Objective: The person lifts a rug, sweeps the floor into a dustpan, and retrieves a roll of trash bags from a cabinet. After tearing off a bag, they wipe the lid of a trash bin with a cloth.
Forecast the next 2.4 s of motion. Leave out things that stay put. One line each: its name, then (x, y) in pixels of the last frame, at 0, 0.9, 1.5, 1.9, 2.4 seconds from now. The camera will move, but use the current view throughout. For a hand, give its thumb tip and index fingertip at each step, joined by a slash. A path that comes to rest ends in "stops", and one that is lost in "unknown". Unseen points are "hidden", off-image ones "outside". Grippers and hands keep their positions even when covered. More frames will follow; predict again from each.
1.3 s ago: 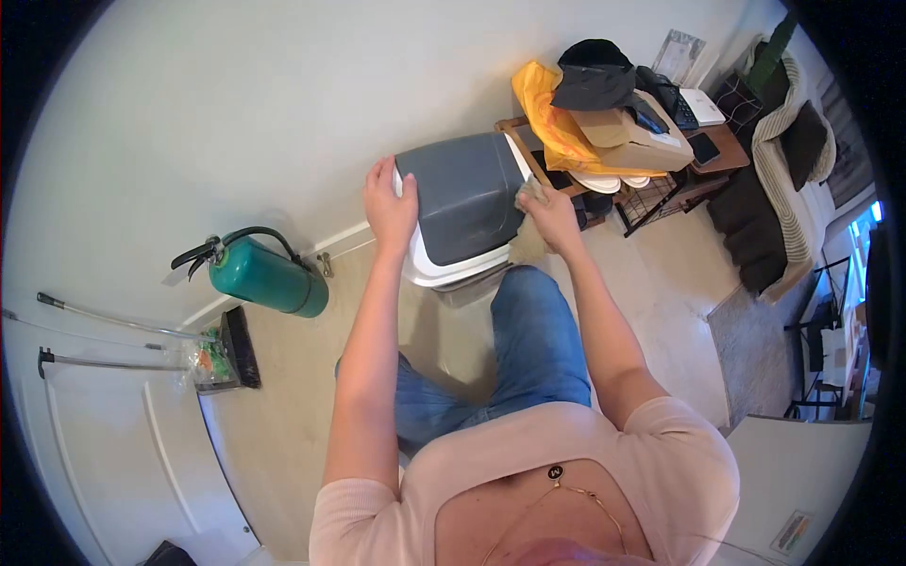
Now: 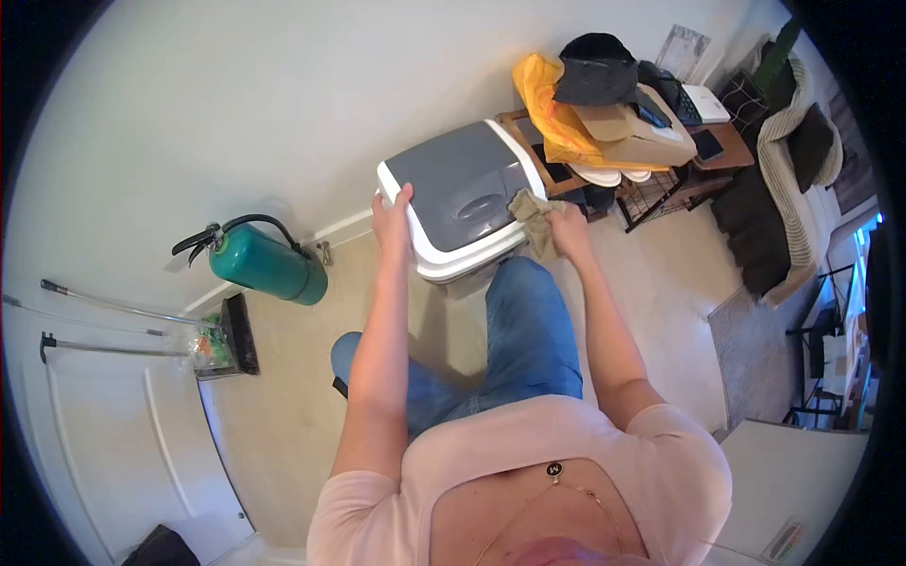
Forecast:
beige cleaning cloth: (535, 219) (453, 216) (479, 238) (476, 313) (566, 200)
left hand: (410, 185)/(384, 191) (419, 178)/(406, 162) stops
right hand: (551, 212)/(563, 204) (486, 228)/(465, 201) (514, 247)/(499, 225) (457, 306)/(450, 291) (562, 219)/(567, 200)

